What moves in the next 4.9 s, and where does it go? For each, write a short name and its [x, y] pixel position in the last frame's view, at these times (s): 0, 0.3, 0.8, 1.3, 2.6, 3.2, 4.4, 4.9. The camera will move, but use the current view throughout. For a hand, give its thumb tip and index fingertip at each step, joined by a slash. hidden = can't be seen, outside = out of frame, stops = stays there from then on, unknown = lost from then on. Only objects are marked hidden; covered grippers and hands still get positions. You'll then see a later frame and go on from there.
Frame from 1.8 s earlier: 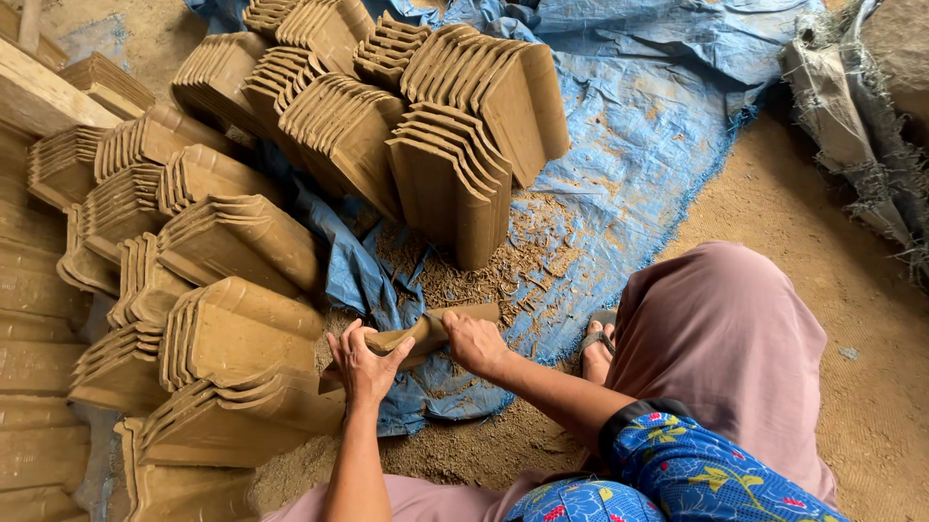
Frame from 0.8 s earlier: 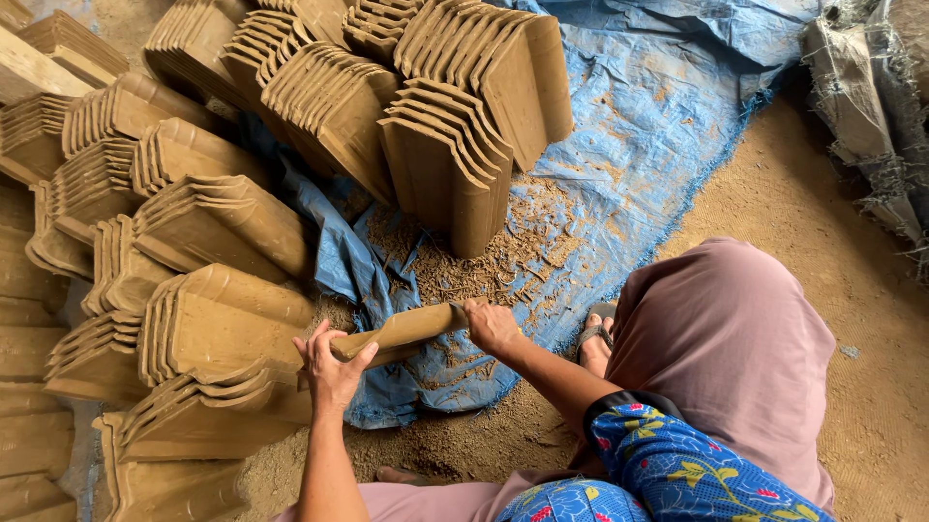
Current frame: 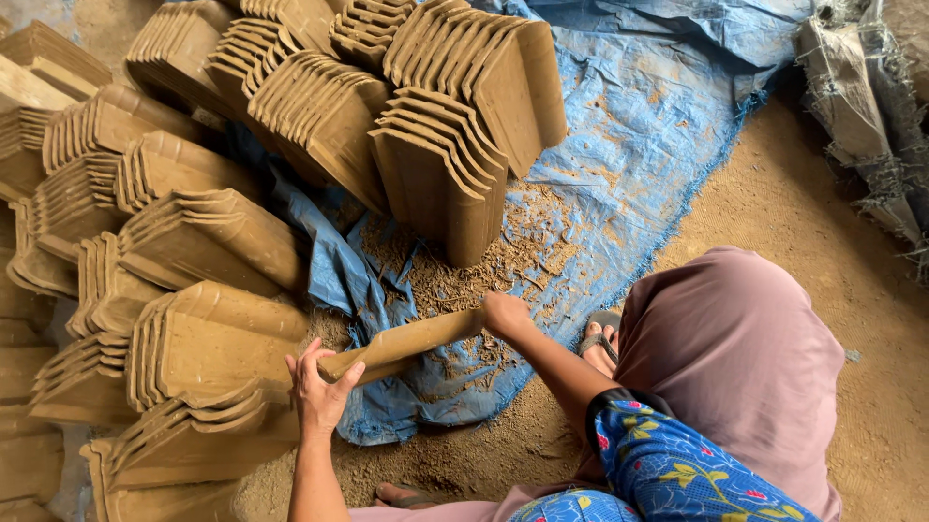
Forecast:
clay roof tile: [404, 344] [391, 353] [408, 346] [400, 343] [399, 338] [390, 361] [421, 355] [422, 353]
small trimming knife: [489, 309] [422, 337] [483, 323] [450, 319] [445, 301] [450, 337] [422, 334] [446, 319]
left hand: [359, 370]/[333, 359] [376, 364]/[340, 352] [373, 365]/[337, 353] [364, 361]/[337, 352] [378, 333]/[342, 337] [309, 345]/[326, 367] [403, 378]/[406, 375] [392, 381]/[398, 370]
right hand: [488, 312]/[494, 315] [426, 333]/[430, 336] [488, 316]/[494, 329] [447, 311]/[457, 317] [438, 307]/[439, 308] [436, 376]/[449, 352] [438, 346]/[437, 339] [467, 322]/[461, 319]

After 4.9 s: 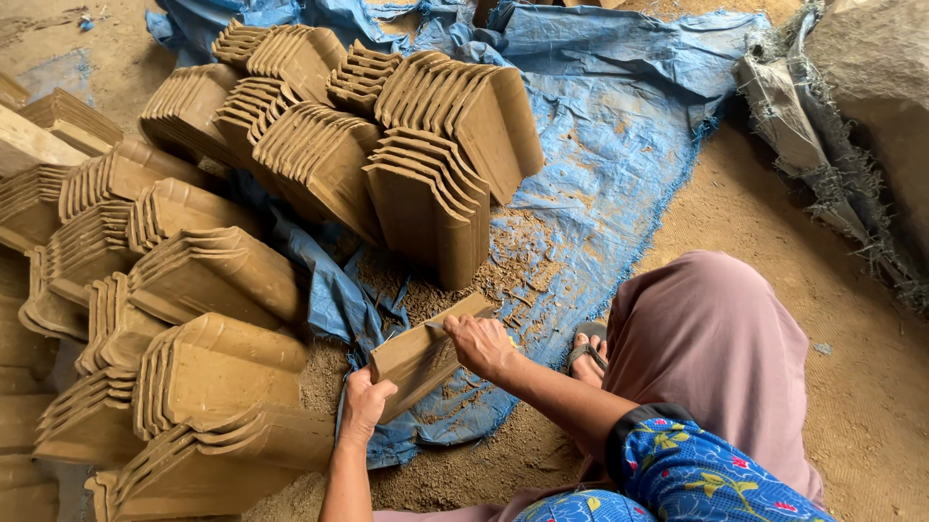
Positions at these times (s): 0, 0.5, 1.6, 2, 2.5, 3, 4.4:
clay roof tile: [421, 361] [420, 359] [423, 359] [428, 358] [424, 358] [434, 336] [407, 367]
small trimming knife: [443, 329] [454, 320] [468, 308] [482, 298] [462, 305] [416, 338] [466, 312]
left hand: [394, 388]/[399, 378] [391, 389]/[390, 386] [391, 390]/[396, 381] [394, 391]/[399, 385] [398, 389]/[398, 387] [403, 384]/[409, 374] [348, 364]/[348, 370]
right hand: [463, 330]/[456, 329] [472, 320]/[469, 324] [484, 311]/[478, 313] [493, 304]/[498, 311] [464, 313]/[464, 328] [417, 345]/[421, 367] [477, 317]/[471, 332]

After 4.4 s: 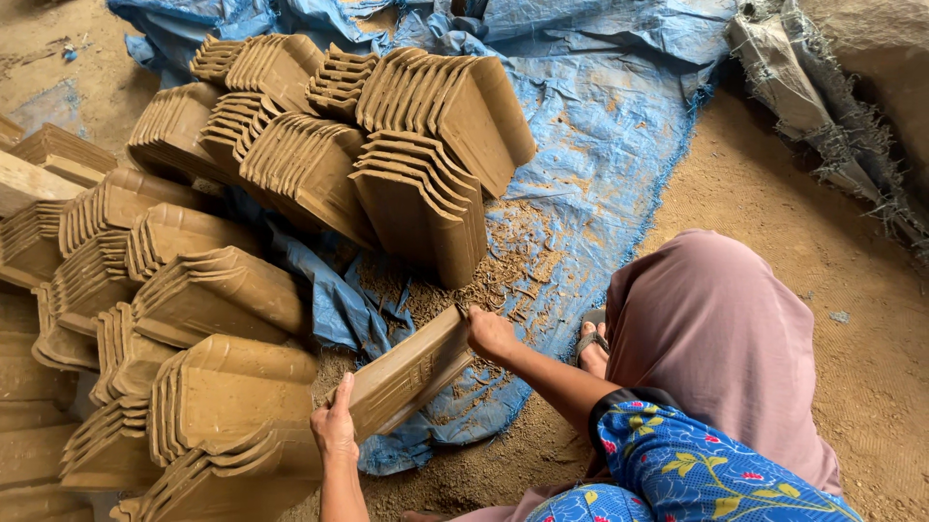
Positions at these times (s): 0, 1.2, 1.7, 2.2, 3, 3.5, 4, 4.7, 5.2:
clay roof tile: [409, 374] [403, 386] [425, 390] [416, 379] [418, 382] [422, 378] [436, 360] [436, 358] [428, 366]
small trimming knife: [466, 312] [437, 314] [390, 381] [418, 321] [409, 358] [422, 325] [443, 285] [446, 272] [467, 307]
left hand: [349, 377]/[350, 383] [334, 429]/[342, 436] [384, 402]/[391, 397] [400, 378]/[391, 365] [403, 373]/[393, 357] [408, 378]/[401, 356] [427, 373]/[419, 348] [430, 366]/[418, 348] [417, 375]/[413, 374]
right hand: [477, 316]/[473, 332] [438, 326]/[434, 321] [405, 370]/[405, 376] [428, 334]/[416, 320] [433, 359]/[430, 363] [450, 331]/[446, 333] [468, 299]/[463, 300] [462, 278]/[466, 292] [465, 318]/[466, 317]

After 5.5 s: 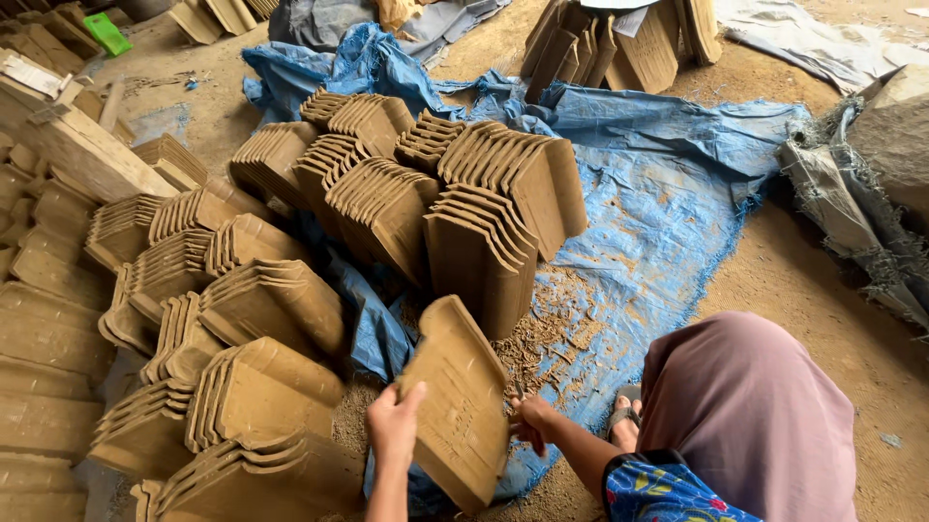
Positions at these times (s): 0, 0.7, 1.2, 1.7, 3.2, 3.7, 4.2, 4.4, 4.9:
clay roof tile: [457, 406] [428, 374] [460, 423] [454, 365] [466, 278] stops
small trimming knife: [514, 397] [483, 327] [456, 375] [468, 332] [418, 354] outside outside outside outside
left hand: [423, 386]/[423, 390] [351, 403]/[365, 386] [417, 426]/[412, 418] [401, 358]/[395, 339] [245, 387]/[250, 378] outside outside outside outside
right hand: [513, 402]/[509, 408] [471, 322]/[463, 313] [477, 377]/[480, 380] [483, 340]/[488, 342] [420, 353]/[414, 350] outside outside [166, 512]/[175, 512] outside

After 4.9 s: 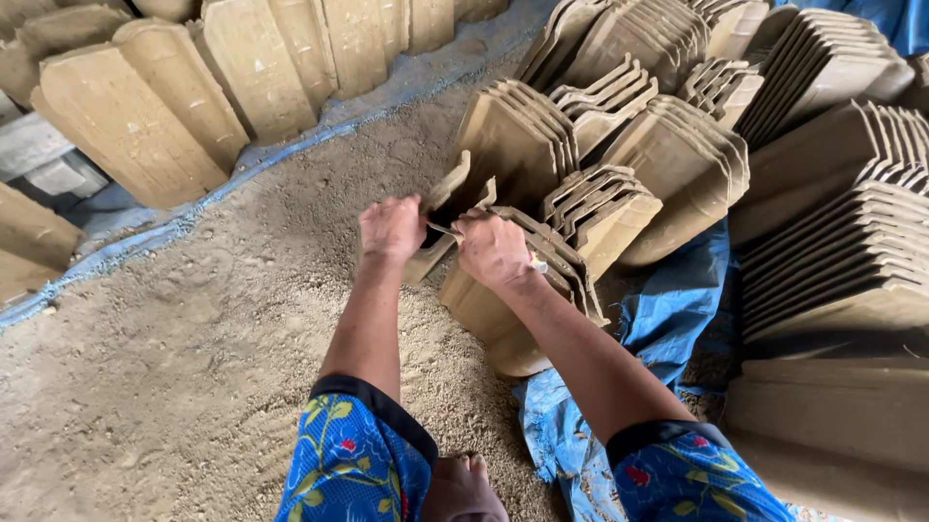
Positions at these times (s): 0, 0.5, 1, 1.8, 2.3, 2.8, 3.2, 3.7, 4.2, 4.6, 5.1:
clay roof tile: [433, 220] [347, 242] outside outside outside outside outside outside outside outside outside
small trimming knife: [446, 231] [439, 256] [592, 424] outside outside outside outside outside outside [827, 521] [839, 511]
left hand: [425, 224]/[420, 213] [321, 242]/[311, 236] [407, 440]/[434, 404] outside outside outside outside outside outside outside outside
right hand: [465, 244]/[461, 238] [450, 250]/[450, 250] [558, 451]/[562, 423] outside outside outside outside outside outside outside outside

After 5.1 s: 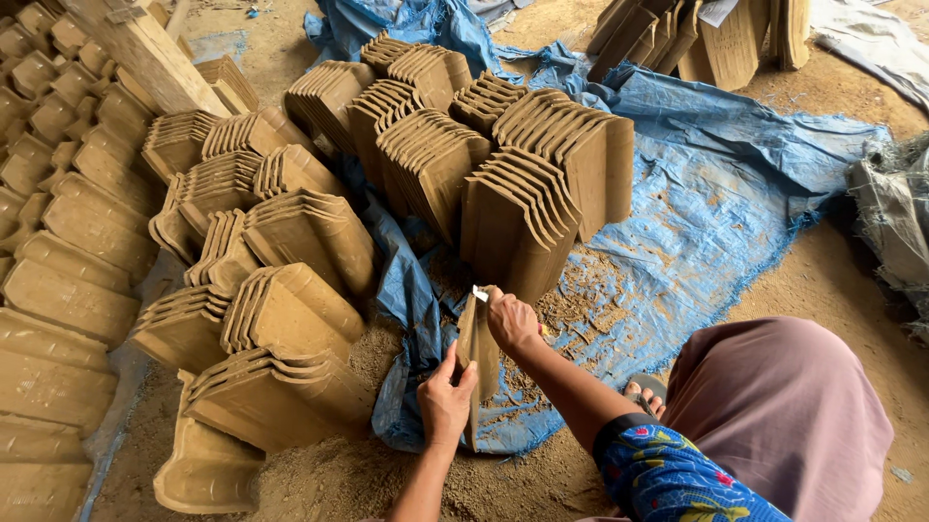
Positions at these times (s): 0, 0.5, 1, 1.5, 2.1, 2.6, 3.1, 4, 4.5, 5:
clay roof tile: [478, 357] [472, 358] [462, 365] [462, 365] [465, 364] [462, 353] [460, 364] [465, 355] [461, 355] [470, 364]
small trimming knife: [482, 294] [472, 289] [465, 285] [455, 324] [463, 327] [439, 364] [482, 311] [454, 337] [427, 362] [475, 307]
left hand: [473, 364]/[454, 342] [467, 360]/[449, 339] [460, 361]/[439, 340] [456, 369]/[440, 346] [452, 365]/[437, 345] [438, 370]/[431, 348] [437, 365]/[429, 348] [436, 366]/[427, 347] [425, 365]/[418, 346] [453, 369]/[443, 351]
right hand: [497, 298]/[498, 301] [489, 295]/[488, 304] [480, 299]/[476, 302] [478, 321]/[475, 326] [468, 326]/[465, 344] [441, 364]/[457, 388] [481, 317]/[478, 332] [458, 340]/[461, 364] [431, 365]/[448, 393] [490, 317]/[495, 328]

